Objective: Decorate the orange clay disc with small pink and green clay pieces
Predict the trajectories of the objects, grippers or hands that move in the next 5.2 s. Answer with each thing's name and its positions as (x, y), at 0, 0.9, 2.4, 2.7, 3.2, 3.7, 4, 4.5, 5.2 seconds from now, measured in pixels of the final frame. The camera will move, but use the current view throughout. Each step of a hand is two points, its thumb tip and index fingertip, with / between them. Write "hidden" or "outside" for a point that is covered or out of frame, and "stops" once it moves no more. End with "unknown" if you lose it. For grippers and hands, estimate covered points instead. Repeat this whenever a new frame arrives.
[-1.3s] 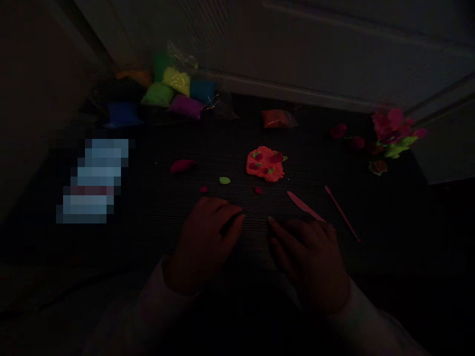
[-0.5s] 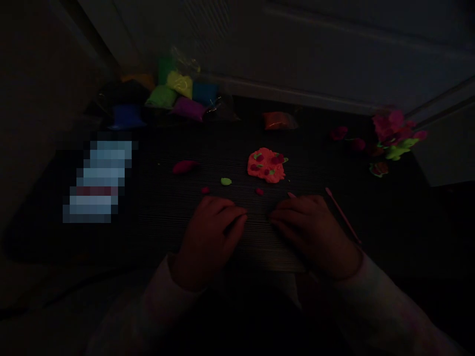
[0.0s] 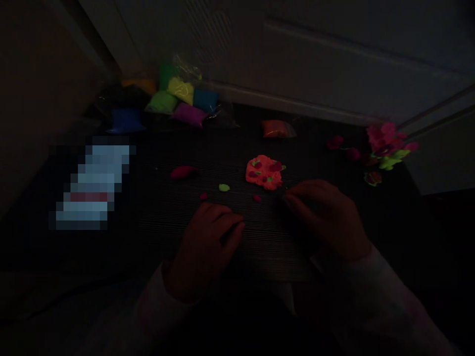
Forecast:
tiny green clay piece: (284, 195) hidden (271, 181) (271, 180) (271, 181) (241, 224) hidden hidden hidden
left hand: (240, 225)/(246, 220) (271, 202)/(276, 190) (274, 203)/(276, 195) (274, 202)/(277, 192) (274, 201)/(275, 193) (240, 206)/(246, 197) (211, 223)/(218, 216) stops
right hand: (287, 202)/(284, 198) (281, 187)/(278, 183) (281, 188)/(281, 187) (281, 188)/(281, 188) (284, 186)/(282, 186) (305, 184)/(298, 178) (251, 248)/(240, 223) (246, 257)/(234, 232) (246, 263)/(237, 234)

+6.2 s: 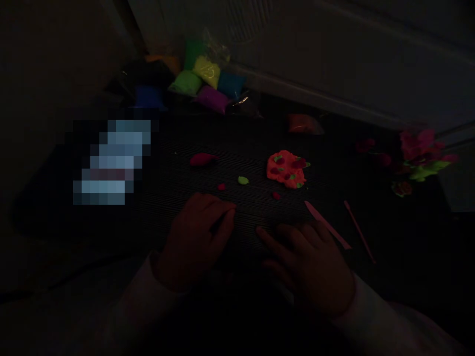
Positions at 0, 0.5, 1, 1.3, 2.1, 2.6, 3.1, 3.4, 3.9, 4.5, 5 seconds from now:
tiny green clay piece: hidden (278, 223) (271, 229) (267, 233) (287, 204) (295, 205) (305, 205) (311, 206) (275, 230) (277, 230) (271, 225)
left hand: (233, 214)/(237, 209) (246, 220)/(253, 211) (260, 229)/(269, 227) (259, 240)/(272, 242) (241, 209)/(245, 203) (241, 210)/(246, 206) stops
right hand: (265, 260)/(256, 232) (304, 236)/(275, 224) (298, 246)/(274, 222) (277, 244)/(267, 225) (294, 230)/(290, 221) (302, 203)/(299, 200) (308, 194)/(307, 189) (313, 218)/(312, 207) (272, 232)/(272, 229) (272, 230)/(275, 228) (279, 229)/(266, 215)

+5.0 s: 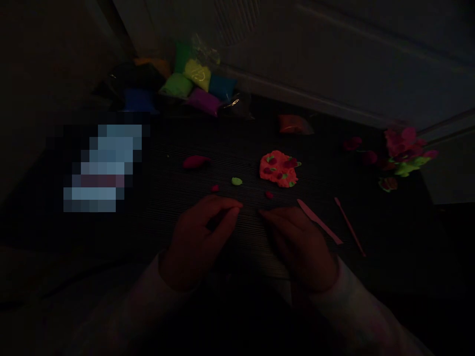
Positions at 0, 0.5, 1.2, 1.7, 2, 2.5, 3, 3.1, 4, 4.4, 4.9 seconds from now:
right hand: (273, 228)/(260, 215) (268, 240)/(261, 216) (266, 245)/(262, 216) (265, 253)/(259, 223) (266, 251)/(259, 221) (264, 254)/(258, 224) (263, 257)/(257, 225) (263, 257)/(257, 225) (269, 254)/(261, 229) stops

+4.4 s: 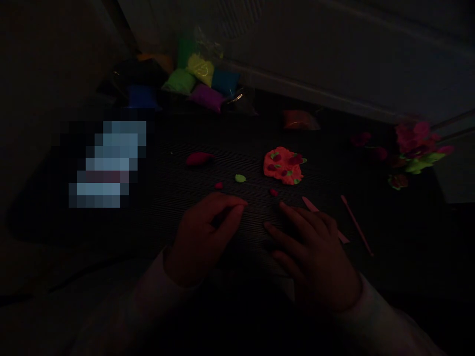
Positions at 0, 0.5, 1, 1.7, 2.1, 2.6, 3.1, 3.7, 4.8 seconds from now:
tiny green clay piece: (266, 223) (268, 224) (270, 224) (274, 219) (286, 197) (285, 176) hidden hidden hidden
small pink clay piece: (273, 192) (273, 192) (273, 192) (273, 192) (282, 192) (294, 192) (307, 192) stops
left hand: (240, 208)/(247, 205) (241, 208)/(246, 205) (240, 208)/(246, 205) (274, 223)/(281, 222) (284, 197)/(286, 196) (285, 177)/(283, 175) (291, 182)/(292, 182) (293, 181)/(292, 181) (289, 180)/(288, 179)
right hand: (273, 252)/(266, 228) (276, 252)/(267, 229) (278, 252)/(269, 229) (284, 250)/(274, 224) (322, 209)/(323, 186) (279, 198)/(277, 192) (305, 199)/(303, 193) stops

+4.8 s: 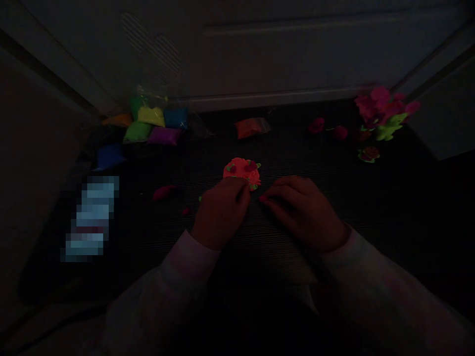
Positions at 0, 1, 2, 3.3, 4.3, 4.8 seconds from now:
small pink clay piece: (263, 199) (264, 200) (251, 189) hidden (244, 182) (244, 182)
left hand: (247, 190)/(250, 188) (248, 190)/(249, 190) (244, 191)/(247, 188) (251, 195)/(252, 189) (232, 188)/(221, 161) (232, 187)/(223, 162)
right hand: (268, 203)/(265, 198) (268, 204)/(265, 198) (258, 194)/(252, 187) (261, 195)/(253, 186) (253, 194)/(249, 189) (253, 195)/(249, 188)

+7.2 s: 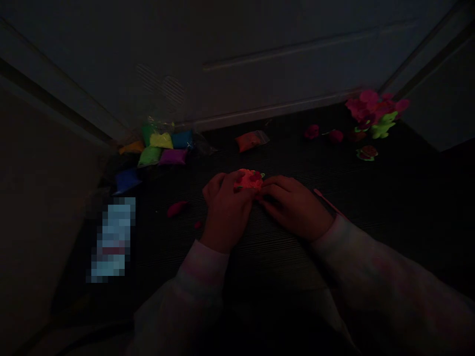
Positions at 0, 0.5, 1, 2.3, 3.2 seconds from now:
left hand: (251, 195)/(256, 191) (251, 196)/(256, 192) (252, 196)/(256, 192) (224, 197)/(229, 180) (243, 193)/(242, 177)
right hand: (263, 202)/(258, 195) (264, 202)/(257, 195) (264, 204)/(257, 197) (279, 188)/(270, 186) (279, 184)/(272, 183)

